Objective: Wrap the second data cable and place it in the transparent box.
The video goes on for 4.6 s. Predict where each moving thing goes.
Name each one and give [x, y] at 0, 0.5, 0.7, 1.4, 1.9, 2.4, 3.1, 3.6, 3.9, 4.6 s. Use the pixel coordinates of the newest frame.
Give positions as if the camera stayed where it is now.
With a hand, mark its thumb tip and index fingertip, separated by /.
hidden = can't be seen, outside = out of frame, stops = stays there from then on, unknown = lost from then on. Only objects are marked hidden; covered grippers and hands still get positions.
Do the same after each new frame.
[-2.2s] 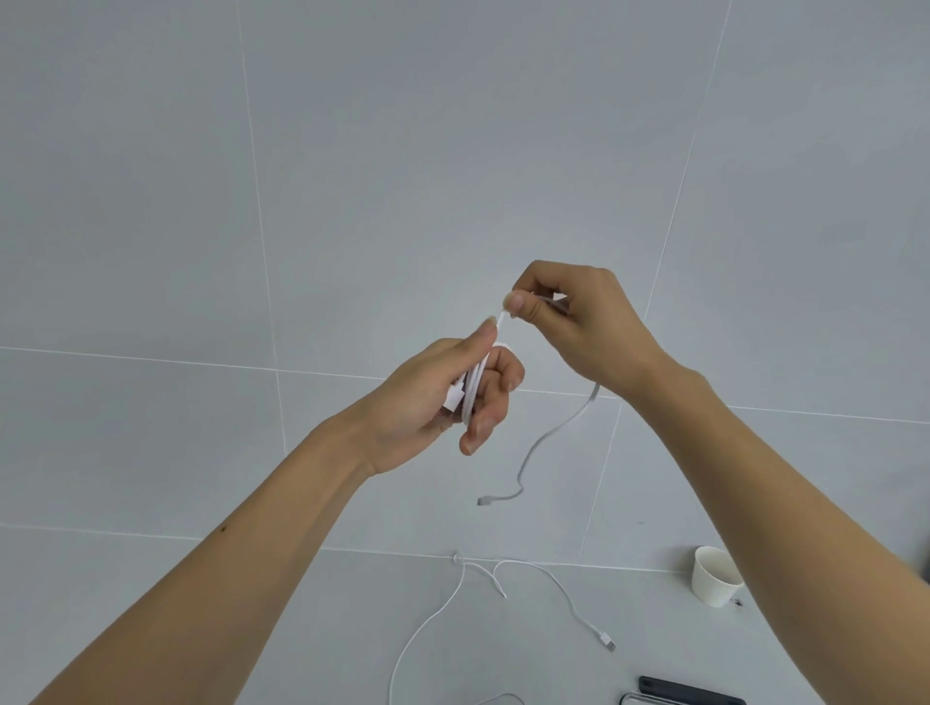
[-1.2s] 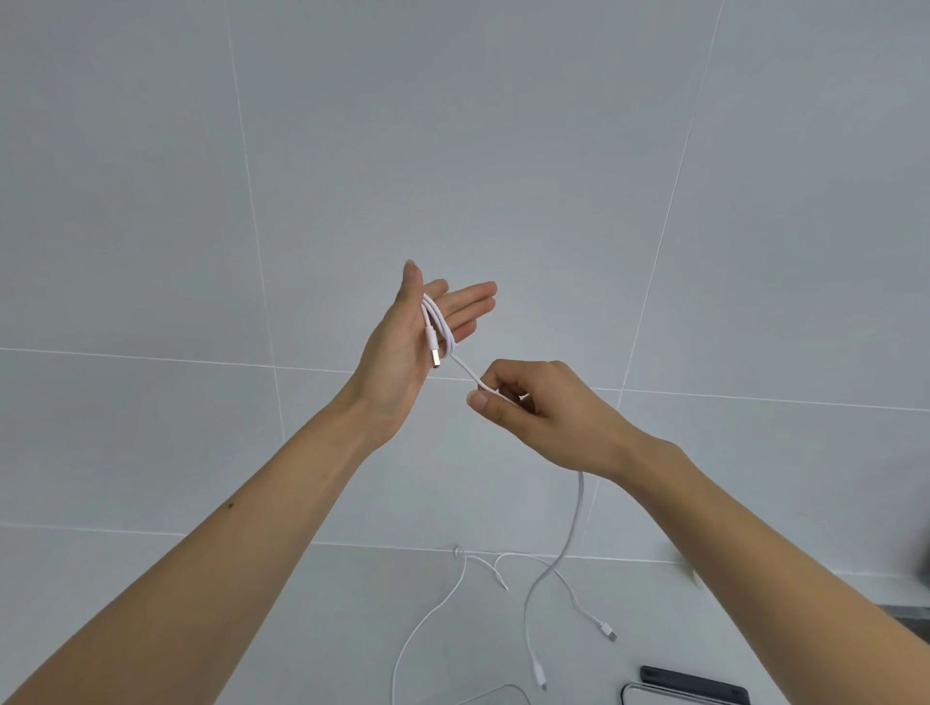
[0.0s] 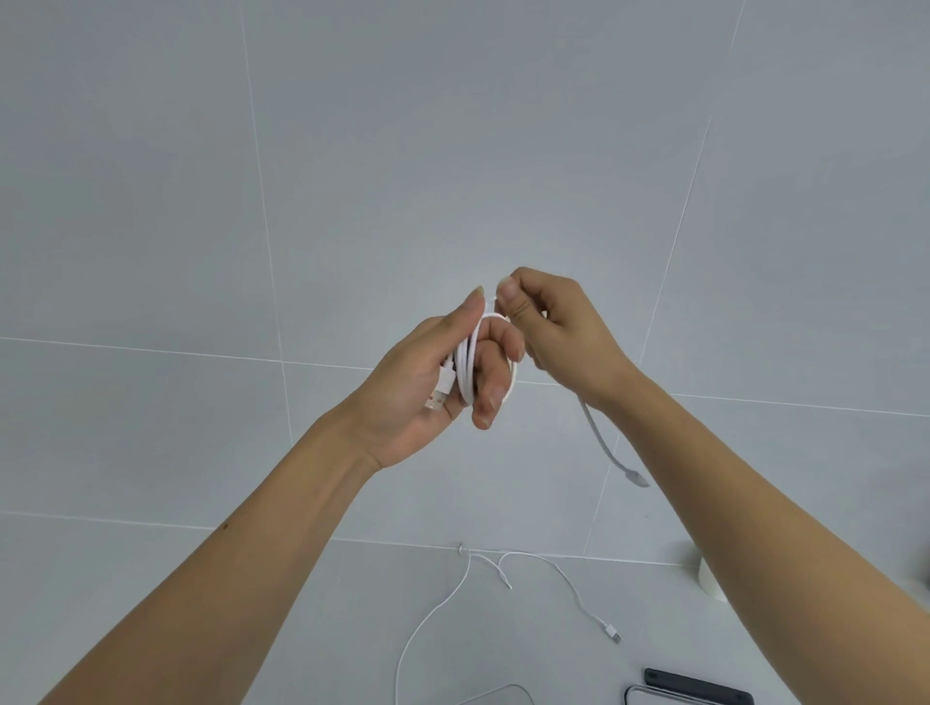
white USB data cable: [468, 363] [450, 333] [435, 322] [467, 367] [467, 377] [505, 389] [487, 351] stops
left hand: [482, 295]/[518, 366] [438, 271]/[497, 282] [414, 264]/[464, 274] [448, 272]/[520, 395] [493, 327]/[495, 395] [481, 346]/[489, 393] [466, 302]/[468, 355] [477, 300]/[473, 355] [477, 304]/[471, 360] [466, 312]/[479, 359]
right hand: [500, 279]/[500, 320] [454, 370]/[456, 403] [460, 380]/[471, 410] [485, 298]/[497, 318] [485, 297]/[490, 336] [494, 315]/[498, 343] [520, 305]/[517, 336] [526, 301]/[520, 335] [520, 302]/[511, 332] [484, 366]/[478, 339]

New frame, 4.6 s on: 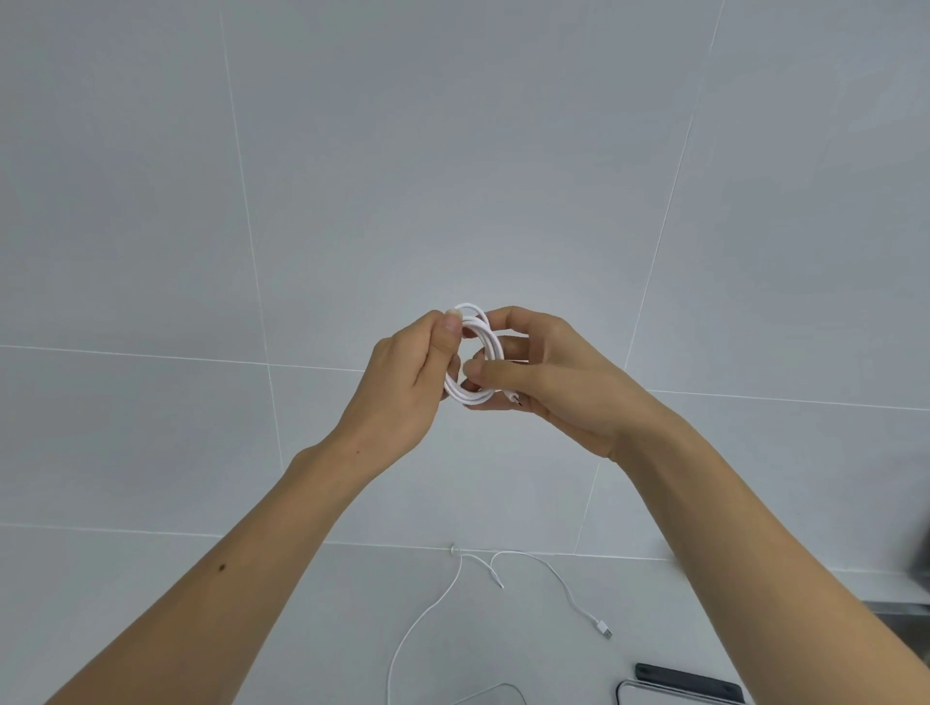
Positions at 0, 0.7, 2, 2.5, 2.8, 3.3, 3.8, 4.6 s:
white USB data cable: [475, 350] [471, 367] [481, 383] [491, 428] [484, 460] [456, 533] [435, 604] [447, 677]
left hand: [450, 312]/[463, 360] [440, 333]/[458, 364] [462, 365]/[455, 388] [478, 412]/[462, 421] [470, 437]/[474, 412] [454, 515]/[470, 511] [459, 584]/[457, 598] [450, 647]/[458, 652]
right hand: [468, 367]/[463, 340] [521, 344]/[508, 356] [505, 364]/[486, 374] [498, 445]/[499, 446] [503, 465]/[501, 450] [463, 548]/[467, 512] [461, 611]/[459, 575] [464, 677]/[469, 674]

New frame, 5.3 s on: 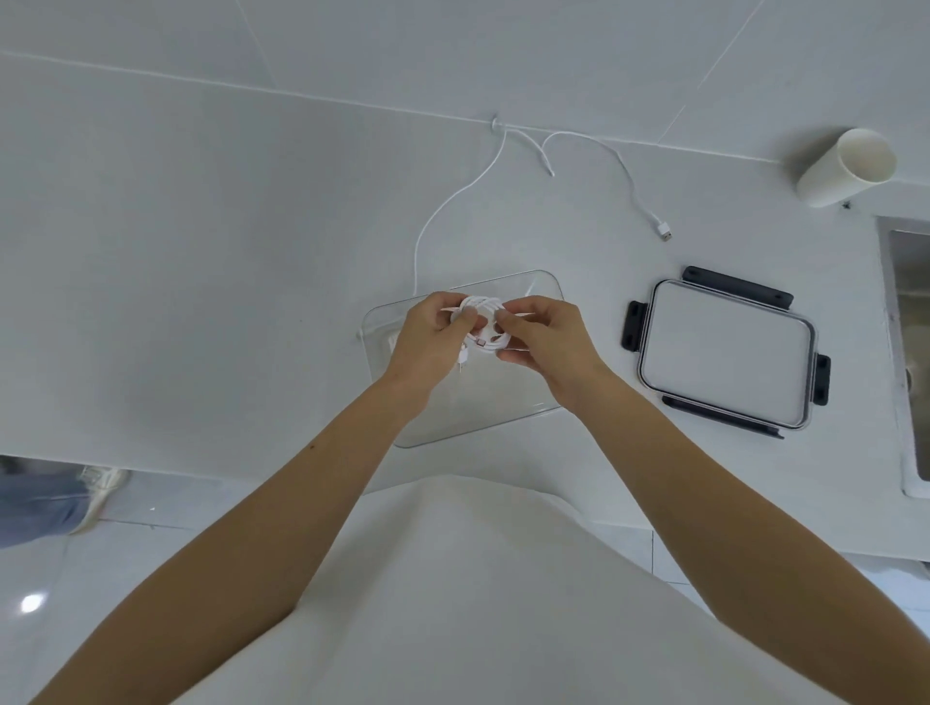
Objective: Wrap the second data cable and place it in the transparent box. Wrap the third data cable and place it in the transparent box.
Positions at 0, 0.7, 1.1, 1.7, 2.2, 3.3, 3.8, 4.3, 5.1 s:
white USB data cable: [509, 134] [509, 134] [509, 134] [509, 134] [509, 134] [444, 161] [601, 141] [609, 27] outside
left hand: [470, 313]/[472, 306] [460, 346]/[476, 341] [464, 341]/[469, 331] [434, 310]/[445, 298] [403, 269]/[393, 264] [379, 160]/[391, 186] [485, 117]/[472, 137] [560, 114]/[574, 118] outside
right hand: [500, 316]/[498, 317] [497, 335]/[497, 336] [497, 333]/[492, 334] [504, 296]/[493, 291] [432, 242]/[421, 230] [466, 173]/[474, 177] [621, 31]/[615, 67] outside outside

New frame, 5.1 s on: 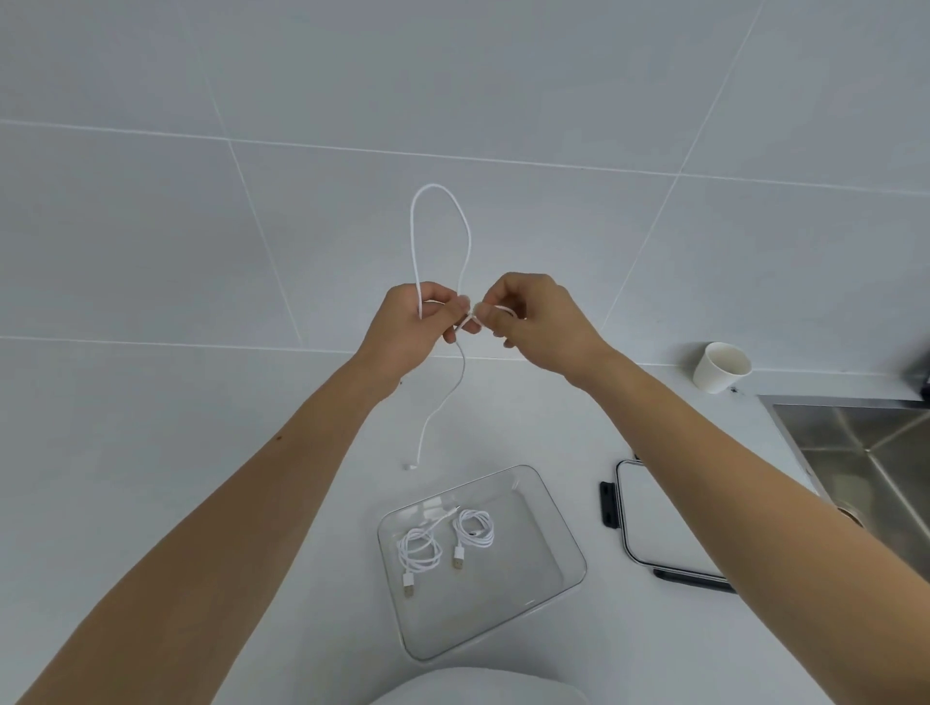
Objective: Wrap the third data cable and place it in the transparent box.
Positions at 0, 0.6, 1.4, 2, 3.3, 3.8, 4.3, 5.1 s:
white USB data cable: [464, 313] [464, 325] [480, 331] [405, 388] [534, 368] [477, 327] [481, 323] [531, 287]
left hand: [463, 296]/[461, 314] [457, 314]/[459, 329] [417, 323]/[422, 334] [370, 388]/[373, 384] [526, 369]/[537, 364] [468, 333]/[487, 343] [480, 317]/[495, 336] [468, 278]/[467, 320]
right hand: [481, 305]/[488, 316] [489, 291]/[498, 318] [585, 269]/[600, 246] [625, 243]/[614, 238] [537, 294]/[524, 305] [541, 316]/[529, 337] [500, 301]/[484, 287] [535, 148]/[529, 184]

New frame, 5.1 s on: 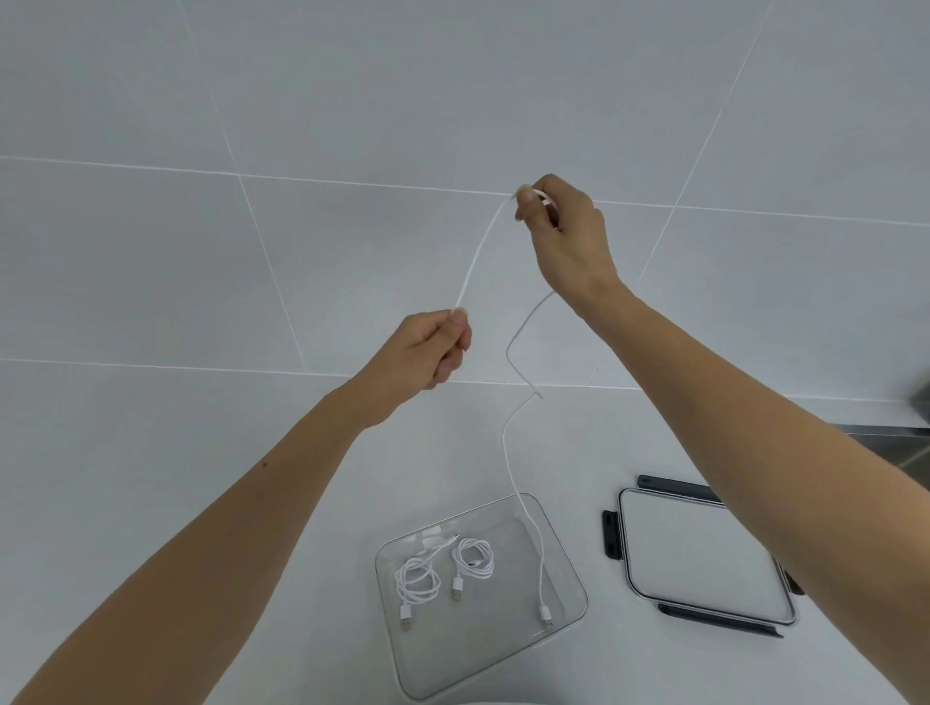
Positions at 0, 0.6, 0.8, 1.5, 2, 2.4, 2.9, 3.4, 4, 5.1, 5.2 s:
white USB data cable: [530, 315] [530, 392] [525, 400] [557, 331] [547, 336] [467, 296] [450, 265] [479, 301] [482, 331] [531, 283] [540, 299]
left hand: [465, 312]/[465, 353] [456, 199]/[506, 211] [430, 184]/[479, 195] [488, 238]/[519, 309] [513, 256]/[522, 320] [476, 208]/[536, 229] [420, 165]/[484, 184] [449, 208]/[534, 312] [502, 249]/[532, 335] [528, 199]/[550, 265] [537, 213]/[567, 304]
right hand: [531, 188]/[526, 221] [477, 311]/[502, 323] [470, 333]/[501, 342] [517, 192]/[556, 241] [500, 202]/[520, 259] [491, 273]/[485, 310] [472, 285]/[495, 331] [518, 257]/[535, 289] [501, 254]/[503, 292] [550, 258]/[550, 304] [577, 218]/[570, 264]

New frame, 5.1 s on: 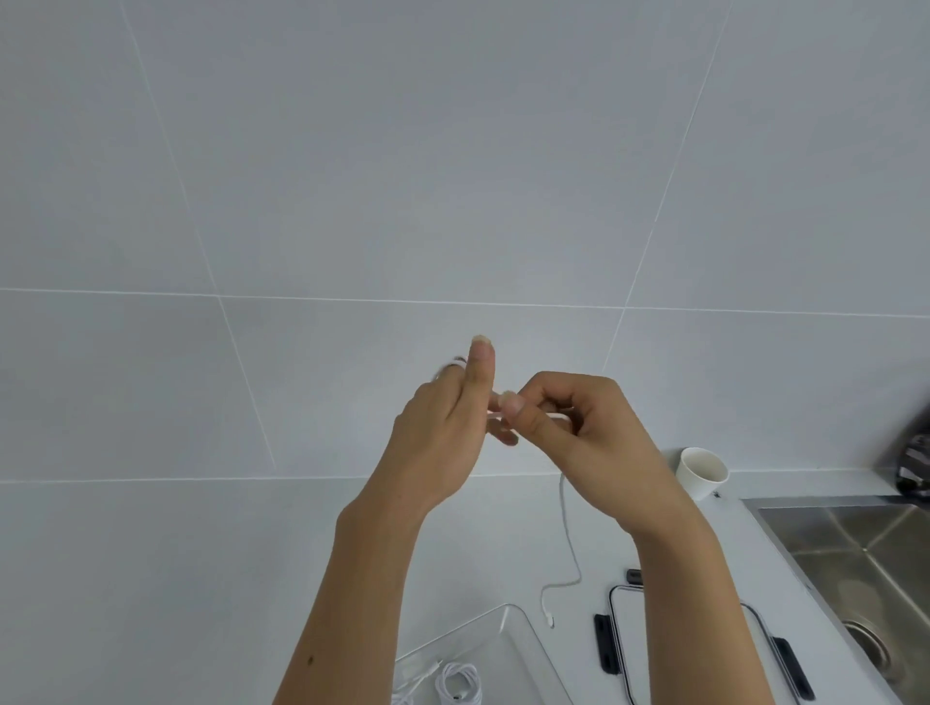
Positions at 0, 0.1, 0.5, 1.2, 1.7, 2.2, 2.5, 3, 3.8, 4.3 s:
white USB data cable: [494, 414] [503, 429] [503, 454] [503, 400] [495, 401] [447, 370] [498, 423] [504, 429] [427, 356] [488, 418]
left hand: [485, 347]/[512, 388] [494, 356]/[530, 425] [521, 380]/[515, 461] [491, 332]/[573, 354] [486, 330]/[570, 379] [476, 358]/[499, 366] [498, 367]/[539, 442] [515, 356]/[538, 437] [452, 345]/[466, 306] [467, 355]/[516, 456]
right hand: [509, 392]/[513, 433] [530, 358]/[527, 397] [544, 337]/[534, 368] [545, 364]/[543, 371] [523, 367]/[529, 365] [484, 398]/[499, 450] [500, 375]/[519, 415] [508, 361]/[512, 407] [482, 416]/[499, 464] [502, 398]/[517, 439]

